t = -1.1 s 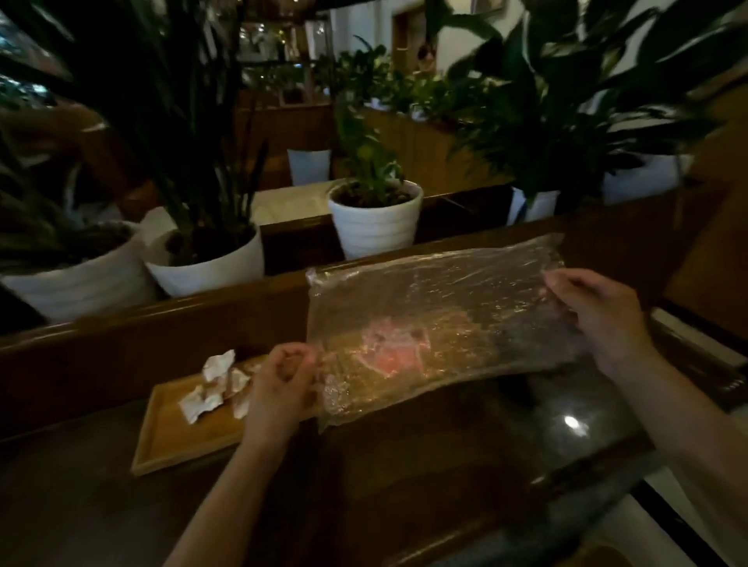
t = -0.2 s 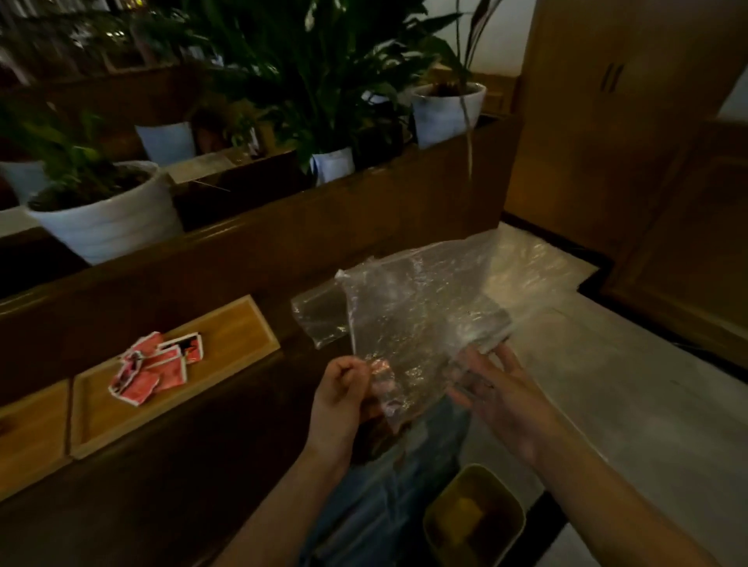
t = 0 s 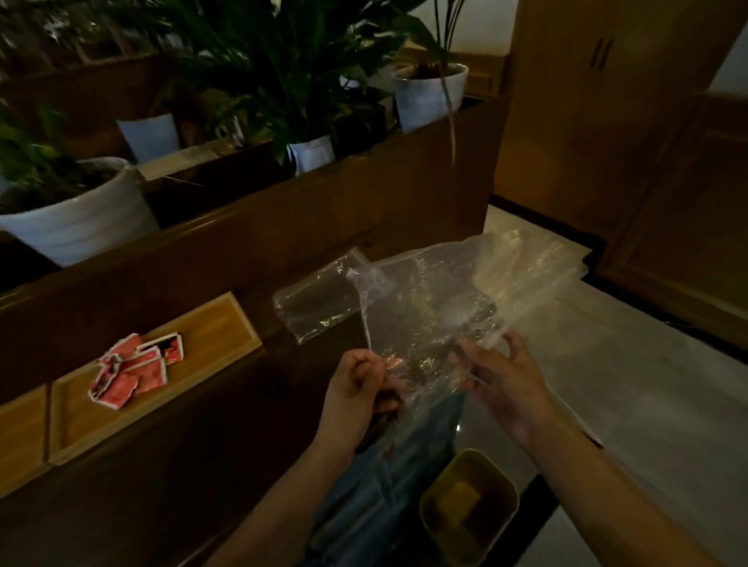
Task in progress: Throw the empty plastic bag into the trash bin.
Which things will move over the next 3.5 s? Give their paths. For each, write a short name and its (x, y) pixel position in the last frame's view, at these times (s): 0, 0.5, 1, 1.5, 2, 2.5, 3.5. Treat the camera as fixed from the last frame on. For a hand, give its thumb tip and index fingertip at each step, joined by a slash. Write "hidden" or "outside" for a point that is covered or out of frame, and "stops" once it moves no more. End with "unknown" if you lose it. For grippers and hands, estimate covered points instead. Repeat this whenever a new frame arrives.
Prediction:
large clear plastic bag: (456, 310) (480, 319) (534, 355) (649, 447) (569, 542) (492, 558) (475, 526)
small clear zip bag: (323, 297) (323, 297) (417, 276) (573, 323) (526, 436) (478, 476) (466, 488)
left hand: (379, 364)/(381, 367) (334, 324)/(324, 297) (398, 303)/(403, 302) (536, 343)/(543, 338) (498, 443)/(504, 446) (461, 484)/(466, 482) (454, 496)/(458, 498)
right hand: (460, 350)/(490, 321) (495, 353)/(515, 324) (547, 389)/(570, 360) (669, 498)/(700, 470) outside/(621, 565) outside/(541, 563) (491, 519)/(497, 516)

